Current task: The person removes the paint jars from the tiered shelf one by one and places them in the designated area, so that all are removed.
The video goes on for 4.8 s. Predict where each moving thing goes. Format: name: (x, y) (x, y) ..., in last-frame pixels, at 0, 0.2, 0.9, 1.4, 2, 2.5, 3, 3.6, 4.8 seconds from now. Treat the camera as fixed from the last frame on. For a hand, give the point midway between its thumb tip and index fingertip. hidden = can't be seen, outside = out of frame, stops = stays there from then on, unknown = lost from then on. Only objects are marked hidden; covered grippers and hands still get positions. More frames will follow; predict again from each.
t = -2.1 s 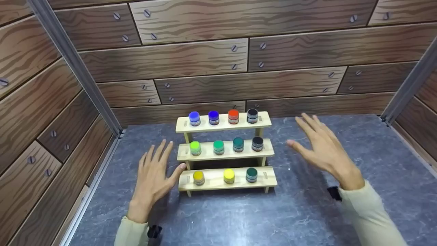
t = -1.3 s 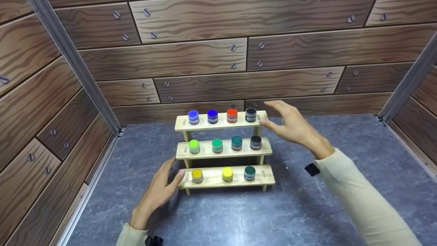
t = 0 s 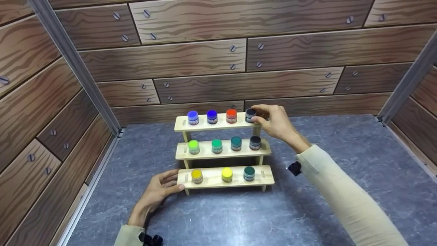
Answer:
black paint jar: (251, 115) (254, 114) (277, 111) (282, 119) (283, 130) (283, 139) (280, 147) stops
right hand: (257, 116) (260, 115) (282, 114) (288, 121) (289, 131) (288, 141) (287, 148) (285, 150) (261, 115)

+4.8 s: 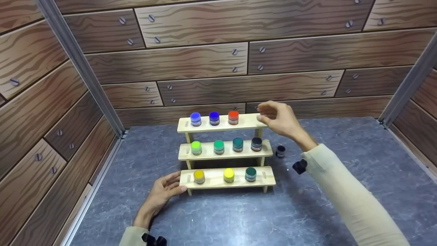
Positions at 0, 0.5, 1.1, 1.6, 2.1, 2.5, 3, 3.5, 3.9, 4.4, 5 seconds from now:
red paint jar: (234, 117) (234, 117) (234, 117) (248, 113) (265, 113) (278, 115) (288, 125) (292, 135) (292, 142) (293, 148) (292, 151)
right hand: (263, 117) (244, 118) (239, 118) (253, 114) (270, 114) (282, 118) (293, 127) (296, 137) (296, 144) (296, 150) (296, 151)

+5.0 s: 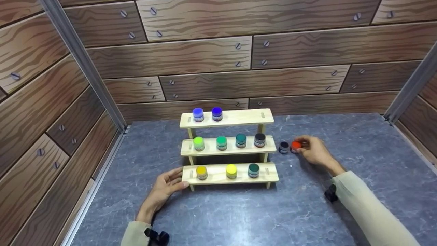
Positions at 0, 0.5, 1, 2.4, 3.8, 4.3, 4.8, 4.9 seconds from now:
dark blue paint jar: (217, 114) (217, 114) (217, 114) (217, 114) (252, 107) (274, 108) (291, 111) (294, 113)
right hand: (299, 148) (297, 133) (277, 112) (226, 114) (256, 109) (278, 110) (295, 114) (297, 116)

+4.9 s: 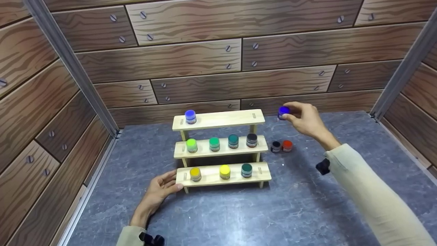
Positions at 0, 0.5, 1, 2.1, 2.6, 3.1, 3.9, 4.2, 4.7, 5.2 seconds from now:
dark blue paint jar: (284, 113) (295, 122) (299, 136) (298, 145) stops
right hand: (287, 115) (298, 124) (302, 137) (301, 146) (293, 128) (264, 111) (214, 111) (203, 114) (197, 117) (202, 116)

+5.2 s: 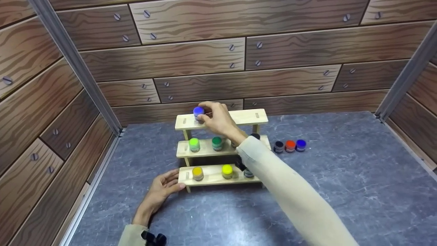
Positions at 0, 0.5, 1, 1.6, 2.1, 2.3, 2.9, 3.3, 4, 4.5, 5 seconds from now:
light blue paint jar: (199, 113) (219, 111) (239, 108) (266, 107) (285, 109) (291, 110) (305, 121) (311, 129) (313, 143) stops
right hand: (205, 115) (224, 113) (244, 111) (270, 111) (288, 113) (294, 114) (308, 124) (314, 131) (315, 143) (315, 145) (315, 140)

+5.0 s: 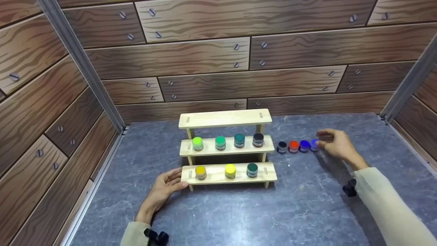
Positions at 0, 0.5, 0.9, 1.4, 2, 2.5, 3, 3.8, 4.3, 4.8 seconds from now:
black paint jar: (257, 139) (257, 139) (257, 139) (257, 139) (257, 139) (258, 140) (265, 138) (280, 138) (285, 144) (285, 150)
right hand: (319, 141) (307, 131) (294, 132) (280, 135) (266, 140) (262, 142) (270, 138) (283, 138) (290, 145) (290, 152)

